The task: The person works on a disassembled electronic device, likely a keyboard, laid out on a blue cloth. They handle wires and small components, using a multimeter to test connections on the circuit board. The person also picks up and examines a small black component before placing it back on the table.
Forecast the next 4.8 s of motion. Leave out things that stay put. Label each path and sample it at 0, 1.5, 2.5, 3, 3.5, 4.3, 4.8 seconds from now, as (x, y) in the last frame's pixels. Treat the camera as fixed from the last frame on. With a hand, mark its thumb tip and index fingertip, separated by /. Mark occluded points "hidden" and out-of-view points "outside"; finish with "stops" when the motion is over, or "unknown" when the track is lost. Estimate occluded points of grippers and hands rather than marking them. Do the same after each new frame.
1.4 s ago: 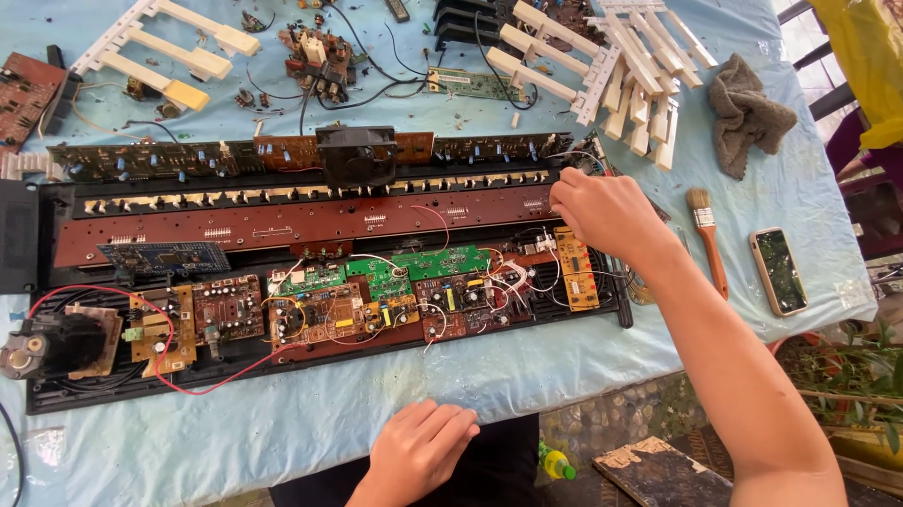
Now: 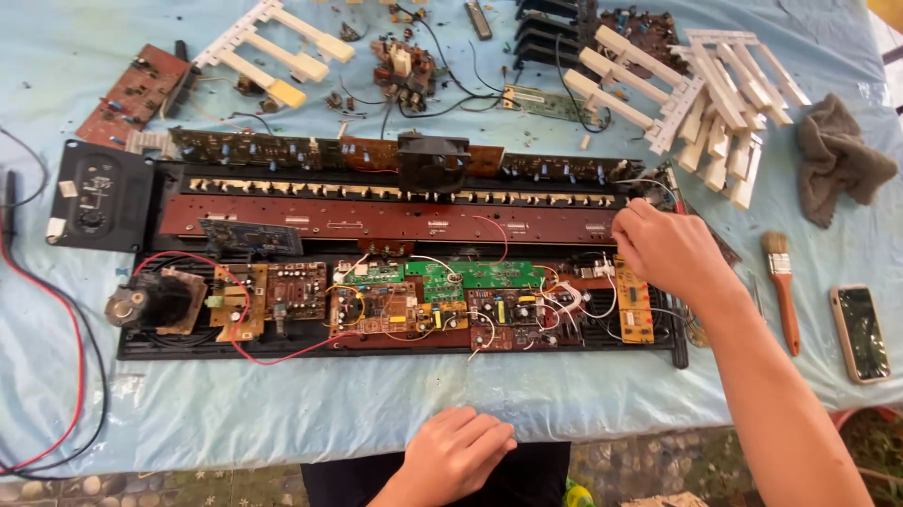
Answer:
right hand: (620, 229)/(627, 233) (613, 231)/(624, 235) (616, 230)/(624, 233) (608, 230)/(619, 233) (617, 230)/(624, 233) (659, 209)/(673, 186) (736, 207)/(724, 198)

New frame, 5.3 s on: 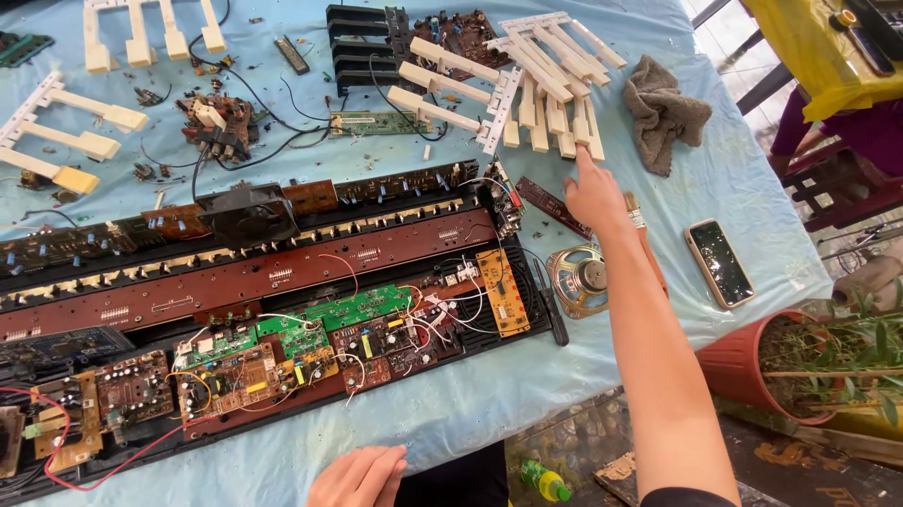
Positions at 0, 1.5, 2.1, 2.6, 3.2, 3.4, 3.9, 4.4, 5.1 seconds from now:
small black circuit component: hidden (553, 178) (556, 188) (548, 240) (397, 370) (360, 354) (259, 313) (268, 272) (235, 263)
left hand: (399, 462)/(402, 453) (400, 460)/(402, 453) (402, 457)/(402, 452) (400, 458)/(402, 458) (409, 396)/(322, 372) (348, 378)/(248, 349) (284, 362)/(28, 284) (267, 280)/(97, 211) (172, 265)/(198, 261)
right hand: (570, 180)/(582, 145) (547, 181)/(563, 176) (557, 192)/(561, 164) (540, 249)/(587, 211) (410, 366)/(440, 269) (375, 349)/(419, 228) (285, 329)/(264, 283) (301, 278)/(290, 248) (270, 268)/(267, 232)

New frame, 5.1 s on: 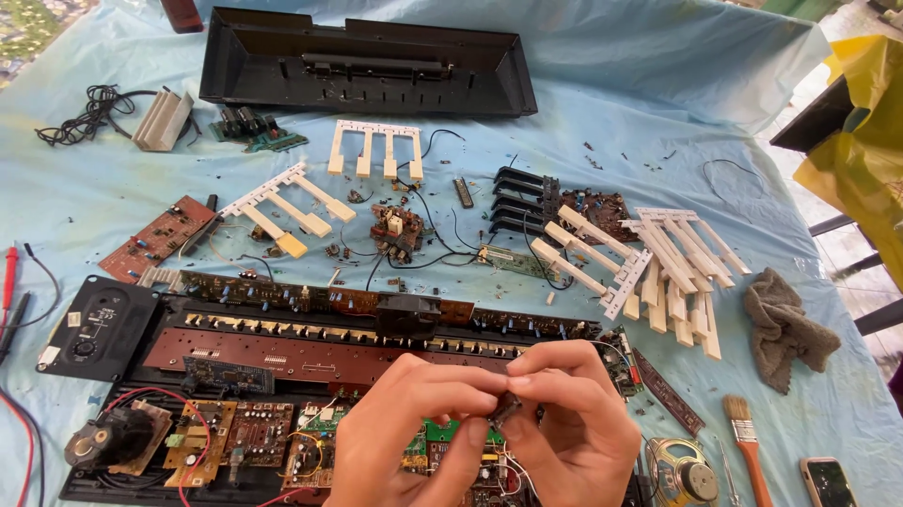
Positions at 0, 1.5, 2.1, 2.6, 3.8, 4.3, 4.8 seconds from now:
small black circuit component: (504, 408) (470, 396) (466, 385) (460, 382) (454, 384) (460, 384) (468, 380)
left hand: (481, 404)/(495, 405) (441, 393)/(445, 397) (445, 381)/(443, 387) (437, 374)/(431, 389) (431, 383)/(425, 395) (437, 386)/(429, 400) (439, 381)/(443, 387)
right hand: (511, 413)/(517, 384) (480, 406)/(494, 377) (475, 395)/(485, 372) (466, 389)/(475, 370) (462, 389)/(467, 368) (468, 388)/(473, 368) (478, 390)/(486, 363)

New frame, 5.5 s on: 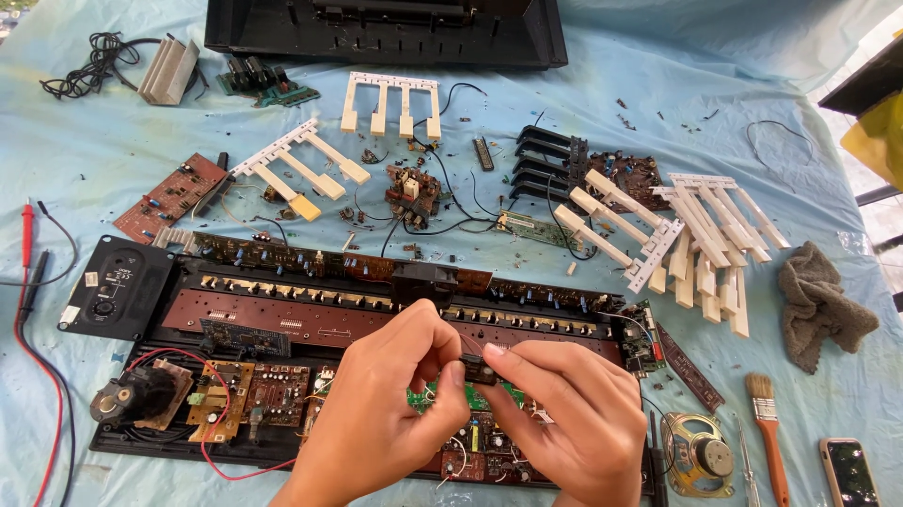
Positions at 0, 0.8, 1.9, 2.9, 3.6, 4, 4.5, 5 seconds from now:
small black circuit component: (478, 370) (504, 357) (493, 384) (494, 387) (493, 384) (493, 382) (498, 392) (500, 401)
left hand: (454, 368)/(443, 376) (448, 362)/(440, 386) (458, 374)/(447, 394) (457, 384)/(450, 401) (460, 379)/(453, 396) (471, 377)/(456, 398) (475, 385)/(472, 395) (476, 393)/(472, 398)
right hand: (478, 378)/(491, 353) (505, 369)/(518, 340) (502, 395)/(514, 362) (499, 399)/(511, 365) (501, 397)/(514, 364) (496, 392)/(509, 362) (507, 404)/(517, 365) (510, 414)/(520, 369)

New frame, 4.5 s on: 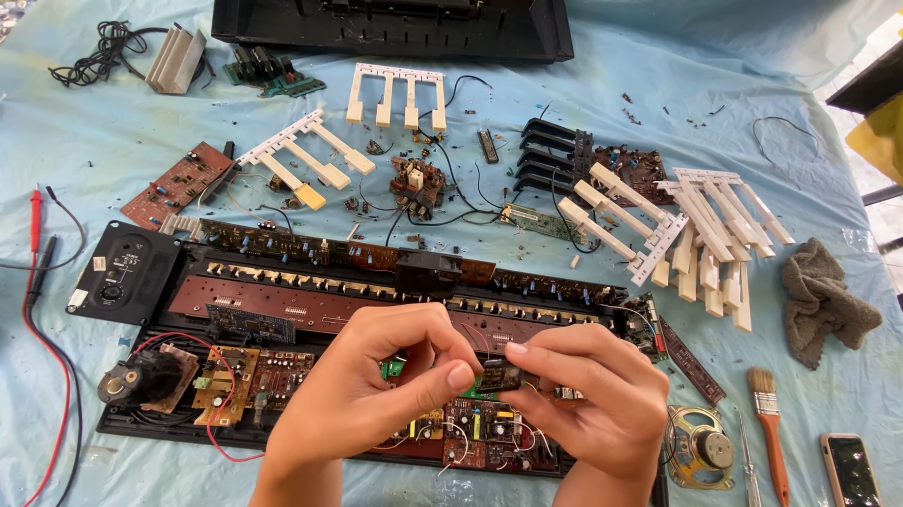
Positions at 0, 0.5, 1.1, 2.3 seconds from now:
small black circuit component: (497, 376) (498, 385) (497, 380) (705, 328)
left hand: (474, 368)/(471, 378) (475, 376)/(470, 381) (485, 373)/(467, 371) (230, 282)/(248, 343)
right hand: (506, 389)/(516, 351) (508, 399)/(519, 354) (501, 392)/(509, 351) (720, 355)/(656, 319)

